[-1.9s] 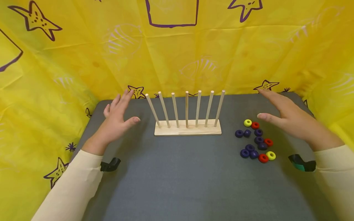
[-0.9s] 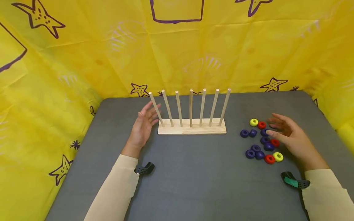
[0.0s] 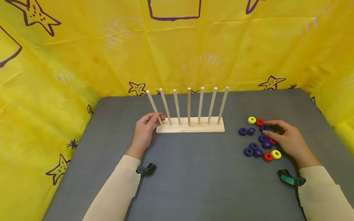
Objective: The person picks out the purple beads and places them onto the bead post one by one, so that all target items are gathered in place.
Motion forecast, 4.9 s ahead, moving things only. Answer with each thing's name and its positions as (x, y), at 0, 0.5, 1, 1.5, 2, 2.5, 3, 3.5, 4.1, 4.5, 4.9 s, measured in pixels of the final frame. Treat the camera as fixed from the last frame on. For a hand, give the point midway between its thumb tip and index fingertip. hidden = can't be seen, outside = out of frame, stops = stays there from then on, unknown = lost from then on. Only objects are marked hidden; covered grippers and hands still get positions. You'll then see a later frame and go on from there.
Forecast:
purple bead: (264, 129) (265, 129) (270, 124) (270, 121) (264, 114) (255, 102) (242, 91) (232, 87) (229, 86) (224, 99) (218, 123)
right hand: (264, 128) (265, 129) (270, 123) (268, 120) (262, 113) (253, 103) (239, 92) (228, 87) (225, 86) stops

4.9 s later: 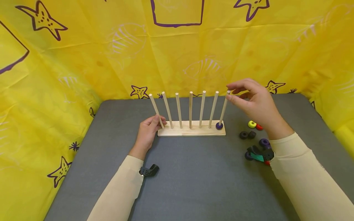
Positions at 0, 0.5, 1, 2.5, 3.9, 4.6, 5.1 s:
purple bead: (252, 135) (252, 135) (252, 135) (253, 134) (255, 126) (251, 121) (246, 108)
right hand: (227, 92) (241, 88) (260, 97) (249, 133) (253, 127) (248, 122) (243, 109)

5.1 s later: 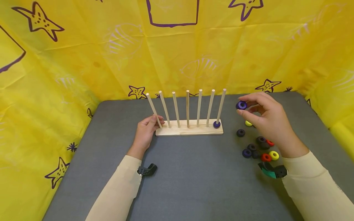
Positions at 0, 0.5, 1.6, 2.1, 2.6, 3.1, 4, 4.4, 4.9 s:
purple bead: (242, 106) (235, 95) (225, 88) (217, 122) stops
right hand: (239, 108) (232, 96) (221, 88) (223, 88) (231, 87) (248, 96) (250, 112) (246, 120) (238, 130)

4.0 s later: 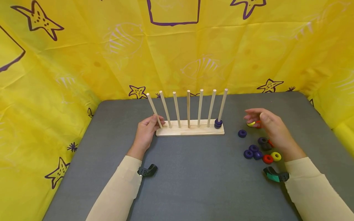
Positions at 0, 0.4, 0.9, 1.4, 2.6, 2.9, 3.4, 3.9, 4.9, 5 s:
purple bead: (242, 133) (242, 133) (242, 133) (242, 133) (245, 126) (246, 125) (245, 122) (239, 118) (227, 91) (227, 89)
right hand: (252, 113) (247, 120) (239, 130) (239, 132) (241, 127) (243, 125) (242, 123) (236, 120) (224, 92) (223, 90)

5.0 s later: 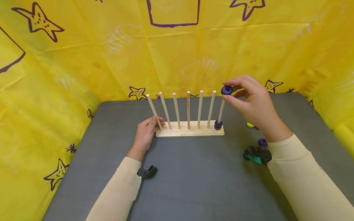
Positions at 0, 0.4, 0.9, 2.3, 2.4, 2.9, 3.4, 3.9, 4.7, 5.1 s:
purple bead: (227, 90) (227, 88) (221, 112) (219, 120) stops
right hand: (223, 91) (223, 89) (223, 89) (254, 93) (257, 95) (267, 109) (268, 124) (264, 134) (261, 139) (261, 138)

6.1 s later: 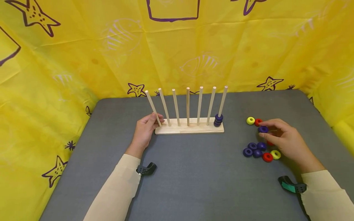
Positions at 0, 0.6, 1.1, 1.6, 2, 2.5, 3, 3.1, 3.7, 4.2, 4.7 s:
purple bead: (263, 130) (255, 125) (248, 113) (237, 94) (231, 86) (228, 84) (226, 87) (223, 98) (219, 113) stops
right hand: (261, 131) (252, 127) (245, 115) (235, 96) (228, 88) (224, 84) (223, 86) (223, 85) (226, 85) (233, 93) (250, 97)

